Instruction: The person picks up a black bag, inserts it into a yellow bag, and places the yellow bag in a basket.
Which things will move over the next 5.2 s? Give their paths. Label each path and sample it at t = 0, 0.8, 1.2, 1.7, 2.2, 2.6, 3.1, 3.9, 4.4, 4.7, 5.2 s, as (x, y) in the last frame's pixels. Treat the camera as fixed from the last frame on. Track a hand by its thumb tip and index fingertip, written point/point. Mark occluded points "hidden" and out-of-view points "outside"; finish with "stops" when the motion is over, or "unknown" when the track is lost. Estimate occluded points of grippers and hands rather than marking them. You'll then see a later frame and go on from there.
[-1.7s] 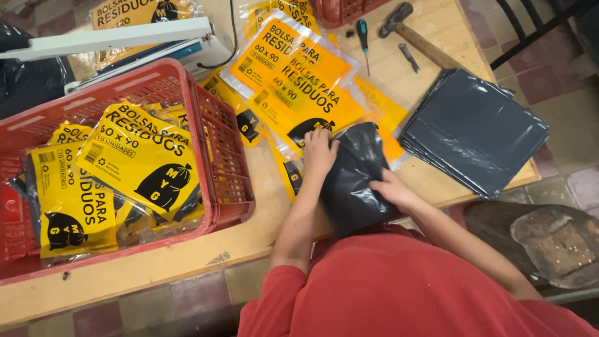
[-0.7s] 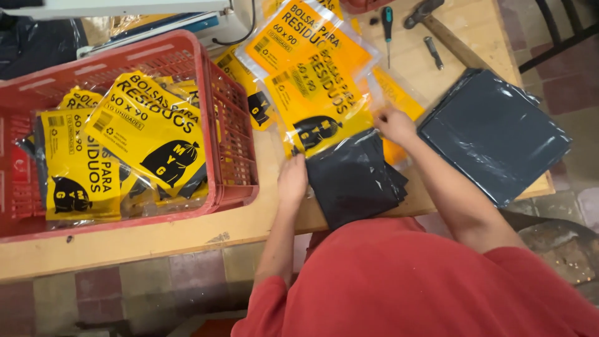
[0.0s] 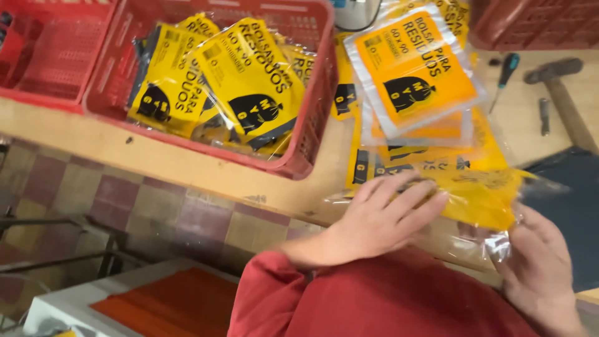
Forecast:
yellow printed bag: (463, 197) (184, 39) stops
yellow printed bag: (414, 70) (414, 70) (414, 70) (414, 70) (414, 70) (422, 67) (477, 45) (434, 96) (449, 104) (423, 104) (410, 104)
folded black bag: (573, 201) (573, 201) (573, 201) (562, 230) (462, 223) (463, 222) (469, 224) (451, 198) (424, 193) (412, 186) (411, 186)
left hand: (426, 233)/(434, 198) (234, 107)/(232, 116) (449, 212)/(450, 209) (470, 188)/(458, 192) (450, 162)/(457, 153) (406, 116)/(403, 115) (430, 58)/(432, 61) (414, 142)/(415, 145) (406, 154)/(406, 151) (363, 152)/(363, 142) (364, 163)/(364, 158)
right hand: (505, 229)/(488, 212) (511, 244)/(527, 236) (515, 244)/(517, 242) (480, 248)/(482, 239) (486, 228)/(493, 220) (483, 231)/(486, 224) (490, 231)/(486, 223) (481, 209)/(476, 210) (451, 167)/(460, 167) (459, 143)/(460, 144) (457, 138)/(456, 139)

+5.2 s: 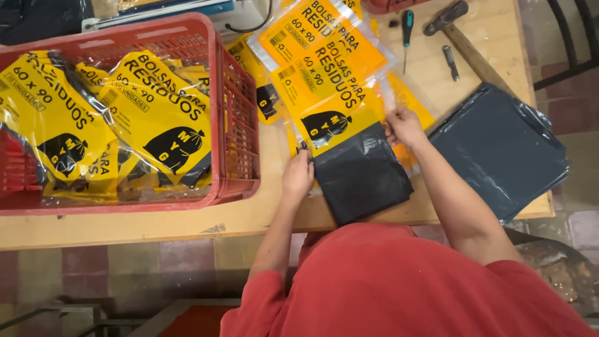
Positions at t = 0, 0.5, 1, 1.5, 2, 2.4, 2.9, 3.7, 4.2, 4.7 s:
yellow printed bag: (51, 117) (51, 117) (51, 117) (51, 117) (51, 117) (51, 117) (90, 103) (85, 117) stops
yellow printed bag: (329, 101) (357, 170) (207, 262) (5, 162) (198, 123) (215, 123) (212, 106) stops
folded black bag: (360, 175) (364, 220) (323, 209) hidden hidden hidden hidden hidden hidden hidden
yellow printed bag: (314, 36) (314, 36) (314, 36) (314, 36) (314, 36) (314, 36) (314, 36) (314, 36) (314, 36) (330, 25)
folded black bag: (499, 150) (499, 150) (499, 150) (499, 150) (499, 150) hidden hidden (517, 144) (429, 168) (418, 163)
left hand: (313, 164)/(311, 159) (322, 227)/(322, 223) (253, 179)/(265, 164) (50, 143)/(70, 144) (181, 75)/(148, 56) (230, 52)/(231, 52) (151, 113)/(146, 120) (411, 152)/(398, 150) (416, 132)/(417, 127) (335, 84)/(331, 79)
right hand: (389, 113)/(389, 113) (402, 218)/(410, 226) (466, 218)/(452, 222) (447, 148)/(442, 155) (441, 150)/(439, 152) (457, 159)/(456, 160) (493, 171)/(495, 162) (462, 172)/(460, 165) (459, 159)/(457, 158) (437, 161)/(437, 153)

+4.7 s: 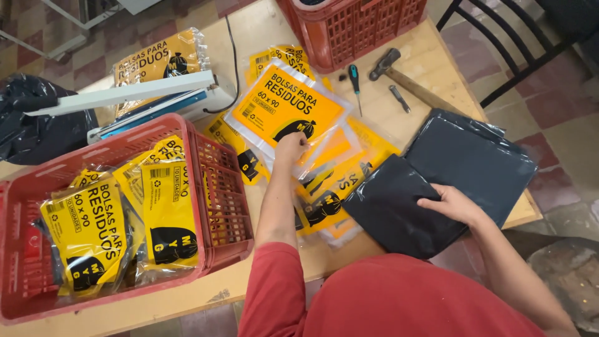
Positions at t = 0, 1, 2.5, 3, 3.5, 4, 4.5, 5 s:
yellow printed bag: (285, 110) (296, 153) (289, 143) (329, 196) (314, 242) (185, 235) (92, 229) (92, 229)
folded black bag: (401, 206) (389, 142) (332, 202) (360, 235) hidden hidden hidden hidden
left hand: (309, 148)/(305, 145) (336, 191)/(329, 187) (296, 198)/(290, 194) (324, 255)/(322, 249) (302, 253)/(305, 239) unknown
right hand: (416, 202)/(415, 194) (413, 137)/(412, 132) (350, 135)/(354, 133) (394, 211)/(398, 214) (372, 247)/(385, 264) (402, 176)/(403, 168) (442, 203)/(441, 189) (451, 201)/(445, 192)

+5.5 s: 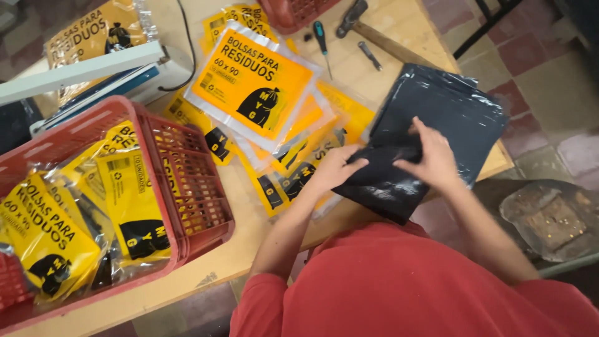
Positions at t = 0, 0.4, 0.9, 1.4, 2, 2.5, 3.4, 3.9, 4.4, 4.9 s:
yellow printed bag: (251, 82) (248, 77) (236, 64) (264, 105) (263, 123) (263, 123) (255, 119) (255, 118) (255, 121) (260, 123)
folded black bag: (386, 180) (375, 168) (370, 159) (322, 78) (278, 56) (373, 66) (351, 153) (352, 154) (326, 167) (317, 170)
left hand: (367, 157)/(365, 149) (282, 117)/(274, 109) (258, 88)/(261, 90) (301, 144)/(300, 144) (295, 168)/(295, 168) (299, 146)/(297, 149) (293, 138)/(295, 139) (291, 136)/(288, 137) (297, 153)/(294, 148) (278, 188)/(272, 181)
right hand: (394, 165)/(408, 129) (396, 159)/(390, 148) (386, 146)/(377, 140) (340, 86)/(337, 82) (302, 59)/(298, 49) (401, 63)/(397, 54) (379, 139)/(375, 135) (377, 142)/(372, 137) (333, 122)/(340, 115) (315, 117)/(317, 119)

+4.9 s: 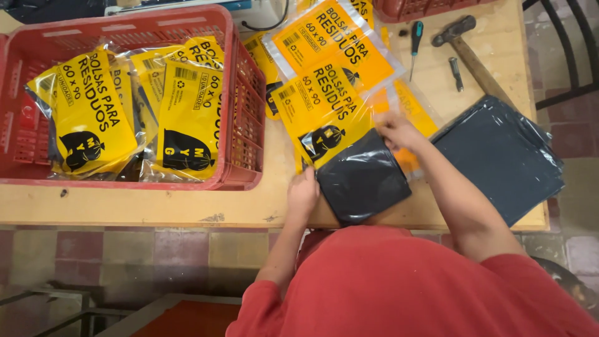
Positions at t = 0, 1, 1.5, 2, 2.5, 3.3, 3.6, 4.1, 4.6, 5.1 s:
yellow printed bag: (326, 110) (362, 157) (399, 174) outside (102, 106) stops
folded black bag: (363, 178) (369, 210) hidden hidden hidden hidden hidden hidden hidden hidden
yellow printed bag: (332, 47) (332, 47) (332, 47) (332, 47) (332, 47) (332, 47) (348, 61) (347, 51) (357, 20) (361, 47)
folded black bag: (501, 159) (501, 159) (501, 159) (501, 159) (501, 159) (452, 193) (432, 194) (436, 191) (445, 178) (398, 103)
left hand: (315, 179)/(313, 170) (326, 218)/(326, 206) (349, 187)/(366, 170) outside (288, 174)/(285, 173) (420, 168)/(421, 158) (356, 110)/(357, 106) (344, 78)/(345, 79) (364, 53)/(358, 64) (354, 98)/(355, 100)
right hand: (381, 128)/(380, 130) (407, 205)/(409, 212) (456, 195)/(448, 213) (463, 138)/(463, 135) (474, 186)/(479, 172) (448, 187)/(475, 164) (447, 189)/(456, 192) (449, 193)/(453, 189) (463, 178)/(456, 176) (412, 96)/(407, 94)

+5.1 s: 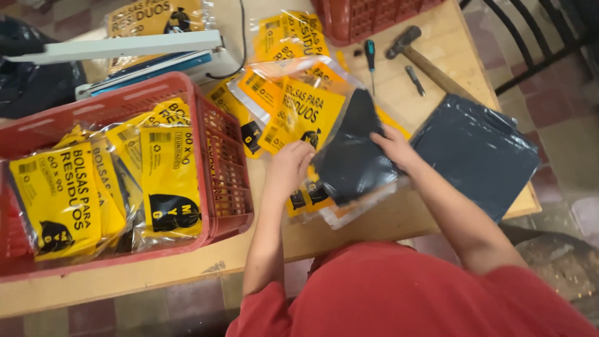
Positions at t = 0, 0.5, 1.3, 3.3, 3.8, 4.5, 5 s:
yellow printed bag: (301, 117) (290, 122) (292, 124) (38, 207) (96, 205) stops
folded black bag: (356, 150) (372, 45) (342, 190) hidden hidden hidden hidden
folded black bag: (477, 154) (477, 154) (477, 154) (477, 154) (477, 154) (425, 215) (405, 224)
left hand: (311, 156)/(313, 157) (310, 165)/(311, 161) (329, 159)/(321, 154) outside (328, 245)/(332, 241) (380, 183)/(372, 176) (338, 159)/(336, 150)
right hand: (371, 133)/(367, 130) (408, 52)/(419, 38) (366, 176)/(365, 164) (427, 178)/(426, 177) (446, 198)/(444, 191) (409, 247)/(397, 234) (418, 207)/(425, 205)

